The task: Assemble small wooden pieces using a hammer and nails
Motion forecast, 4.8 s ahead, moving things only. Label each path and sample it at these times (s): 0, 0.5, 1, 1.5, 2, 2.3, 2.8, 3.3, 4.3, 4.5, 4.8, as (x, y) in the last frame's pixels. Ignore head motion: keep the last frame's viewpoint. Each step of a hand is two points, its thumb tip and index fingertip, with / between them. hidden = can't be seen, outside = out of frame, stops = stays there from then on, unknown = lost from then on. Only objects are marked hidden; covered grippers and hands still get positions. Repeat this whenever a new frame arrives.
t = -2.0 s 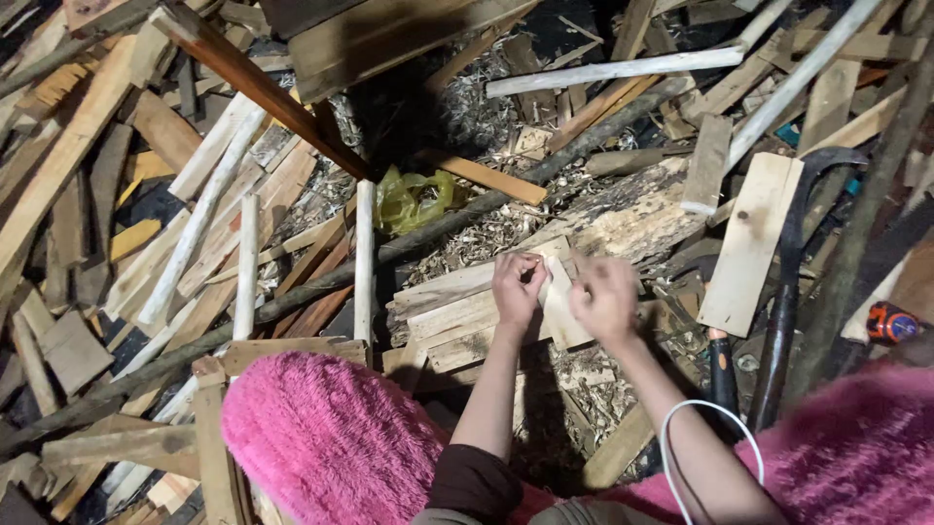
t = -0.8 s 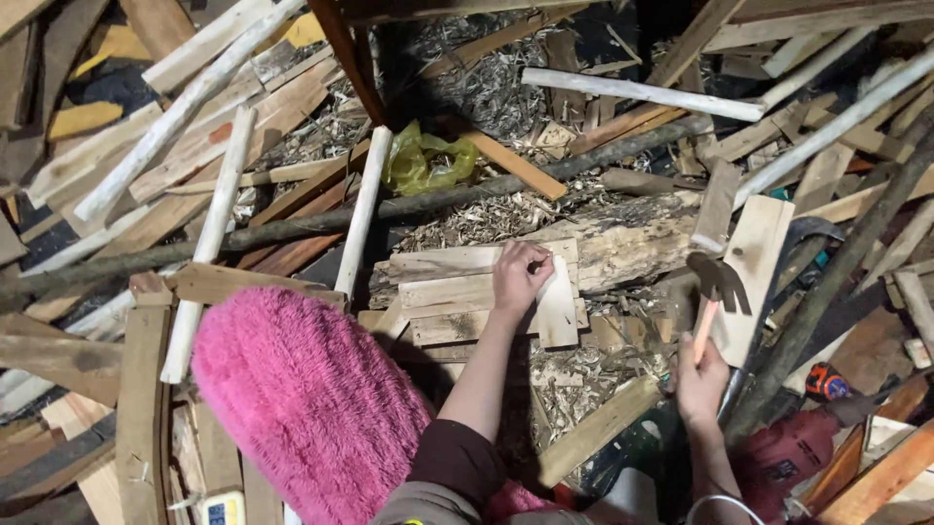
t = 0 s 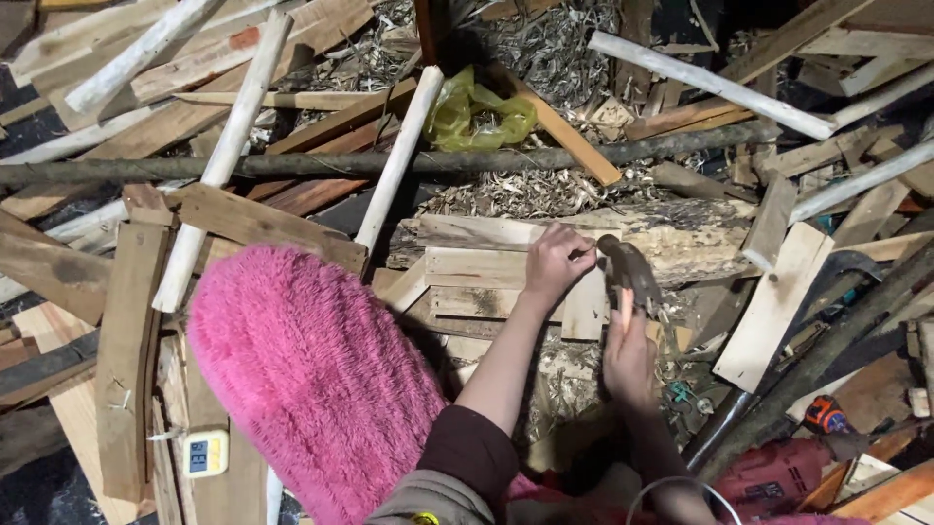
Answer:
claw hammer with orange and black handle: (626, 299) (634, 301) (626, 301) (638, 302) (615, 292) (618, 299) (655, 294) (643, 294) stops
left hand: (593, 248)/(586, 252) (593, 247)/(585, 253) (592, 247)/(584, 254) (591, 245)/(584, 247) (586, 244)/(579, 248) (586, 243)/(581, 245) (591, 246)/(586, 249) (593, 247)/(586, 246) (587, 272)/(585, 227) (591, 281)/(588, 228) (580, 312)/(590, 221)
right hand: (621, 313)/(618, 320) (617, 314)/(632, 316) (621, 314)/(618, 322) (630, 314)/(632, 314) (603, 303)/(611, 296) (608, 303)/(609, 308) (599, 305)/(637, 305) (588, 302)/(622, 303) stops

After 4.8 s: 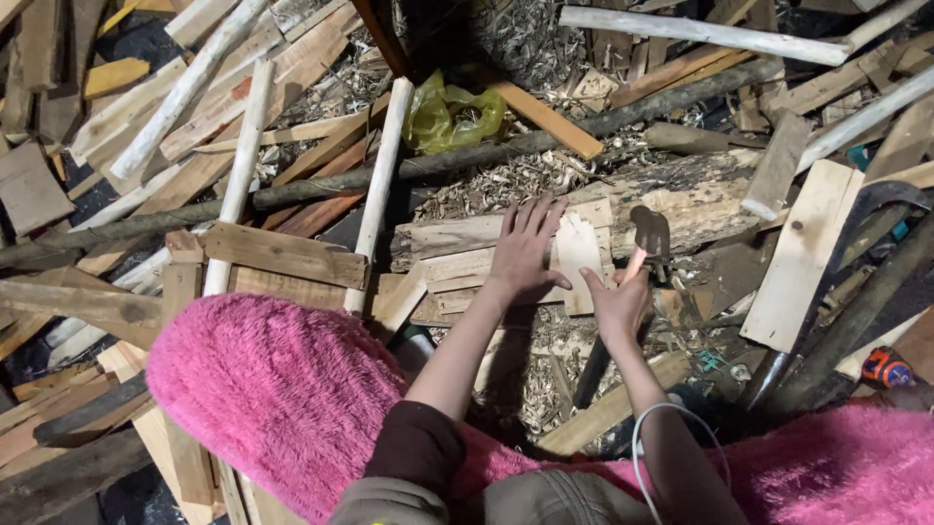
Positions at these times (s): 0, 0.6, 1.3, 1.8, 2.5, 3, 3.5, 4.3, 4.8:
claw hammer with orange and black handle: (633, 268) (640, 270) (660, 270) (631, 279) (626, 288) (649, 295) (658, 293) (675, 282) (689, 246)
left hand: (569, 291)/(565, 198) (561, 293)/(558, 199) (561, 286)/(552, 206) (568, 273)/(554, 204) (564, 279)/(558, 209) (567, 274)/(560, 205) (564, 272)/(559, 205) stops
right hand: (581, 273)/(617, 276) (586, 276)/(624, 277) (646, 282)/(632, 288) (616, 305)/(623, 305) (613, 306)/(608, 285) (651, 293)/(663, 292) (634, 271)/(652, 282) (658, 256)/(668, 276) (667, 245)/(675, 260)

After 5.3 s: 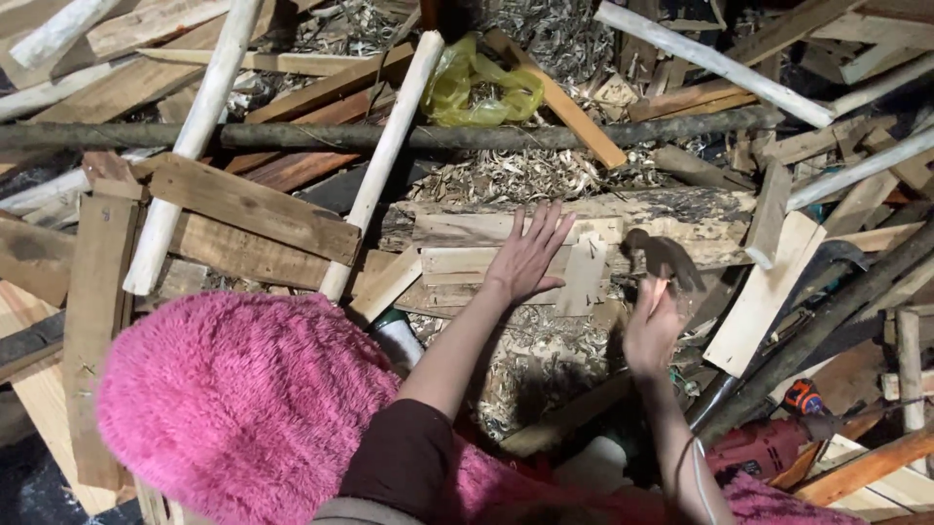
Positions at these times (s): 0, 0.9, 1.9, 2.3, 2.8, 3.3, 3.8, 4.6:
claw hammer with orange and black handle: (660, 284) (641, 296) (638, 307) (630, 307) (641, 306) (665, 306) (630, 302) (633, 291)
left hand: (559, 284)/(570, 214) (561, 282)/(570, 215) (564, 287)/(566, 207) (575, 264)/(563, 219) (584, 256)/(564, 224) (584, 248)/(564, 218) stops
right hand: (645, 284)/(645, 293) (627, 299)/(627, 286) (579, 298)/(617, 308) (579, 299)/(610, 308) (625, 296)/(619, 311) (642, 300)/(657, 300) (612, 308)/(616, 322) (611, 292)/(620, 285)

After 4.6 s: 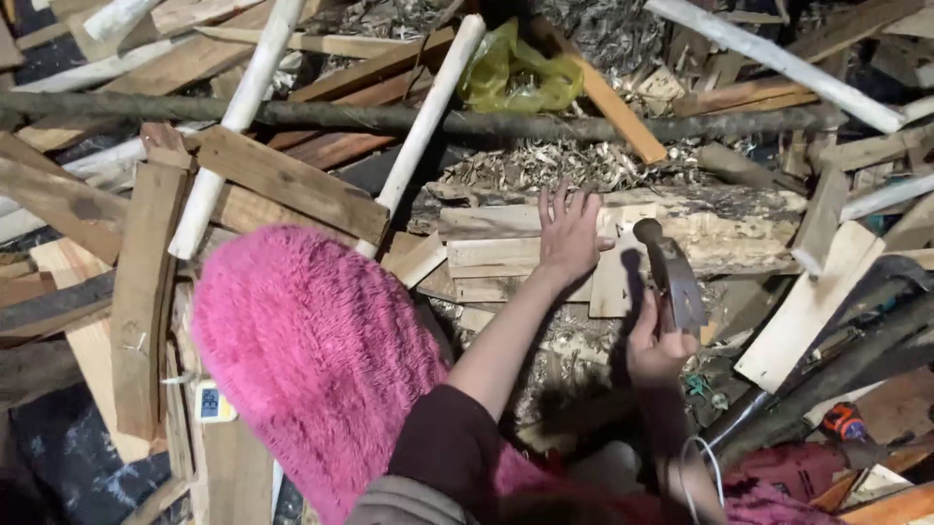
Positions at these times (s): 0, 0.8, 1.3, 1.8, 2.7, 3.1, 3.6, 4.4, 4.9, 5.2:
claw hammer with orange and black handle: (668, 292) (666, 289) (712, 324) (700, 331) (681, 342) stops
left hand: (615, 244)/(598, 208) (615, 242)/(593, 210) (610, 245)/(593, 209) (607, 249)/(591, 213) (602, 249)/(588, 212) (608, 251)/(590, 213) (614, 247)/(598, 207) (609, 249)/(583, 203) (612, 255)/(588, 205) (600, 260)/(583, 203)
right hand: (645, 291)/(655, 286) (644, 298)/(653, 297) (704, 324)/(717, 325) (686, 274)/(697, 261) (609, 230)/(607, 228) (606, 231)/(608, 229) (615, 279)/(623, 278) (615, 294)/(632, 276) (601, 297)/(619, 281) (595, 294)/(612, 280)

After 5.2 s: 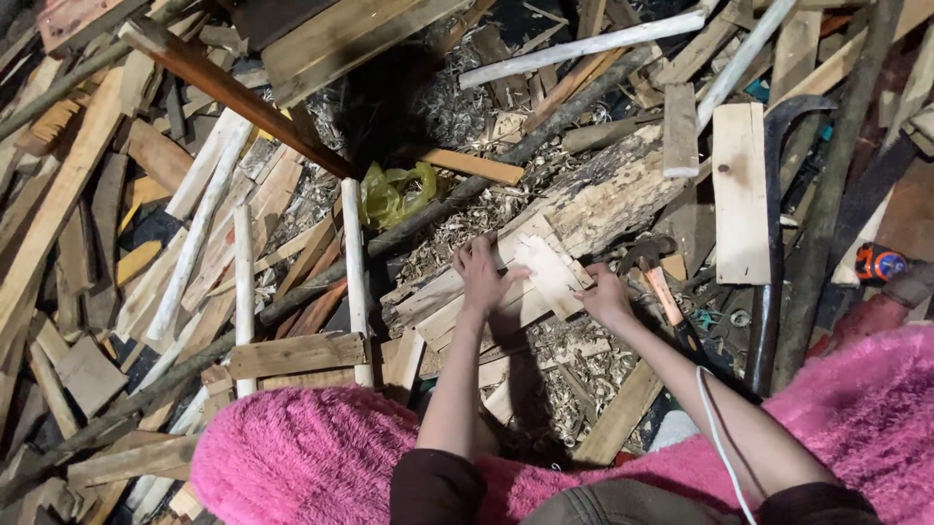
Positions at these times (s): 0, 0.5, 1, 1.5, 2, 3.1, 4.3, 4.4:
left hand: (533, 271)/(497, 238) (546, 306)/(503, 227) (539, 319)/(507, 234) (536, 311)/(506, 234) (531, 314)/(504, 231) (534, 311)/(509, 226) (535, 331)/(522, 245) (534, 330)/(521, 246)
right hand: (571, 297)/(583, 276) (572, 297)/(585, 276) (578, 294)/(588, 272) (579, 285)/(586, 265) (583, 282)/(593, 260) (587, 282)/(593, 261) (567, 261)/(567, 234) (556, 268)/(554, 235)

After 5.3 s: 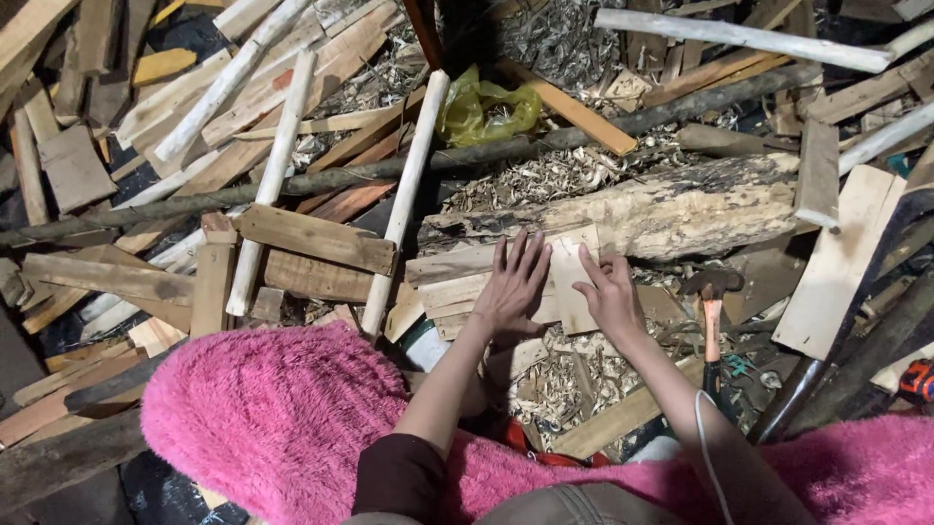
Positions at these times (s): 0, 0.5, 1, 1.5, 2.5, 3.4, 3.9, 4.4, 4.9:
claw hammer with orange and black handle: (712, 330) (712, 330) (712, 330) (712, 330) (712, 330) (727, 313) (643, 302) (636, 284) (711, 276)
left hand: (538, 326)/(550, 246) (549, 332)/(555, 243) (548, 269)/(514, 235) (546, 267)/(526, 231) (542, 266)/(520, 237) (543, 264)/(518, 236) (537, 258)/(514, 228) stops
right hand: (573, 283)/(579, 249) (575, 280)/(582, 246) (575, 277)/(584, 243) (573, 278)/(582, 244) (586, 273)/(618, 225) (715, 323)/(723, 325) (655, 331)/(663, 336) (623, 296)/(621, 295) (704, 275)/(712, 273)

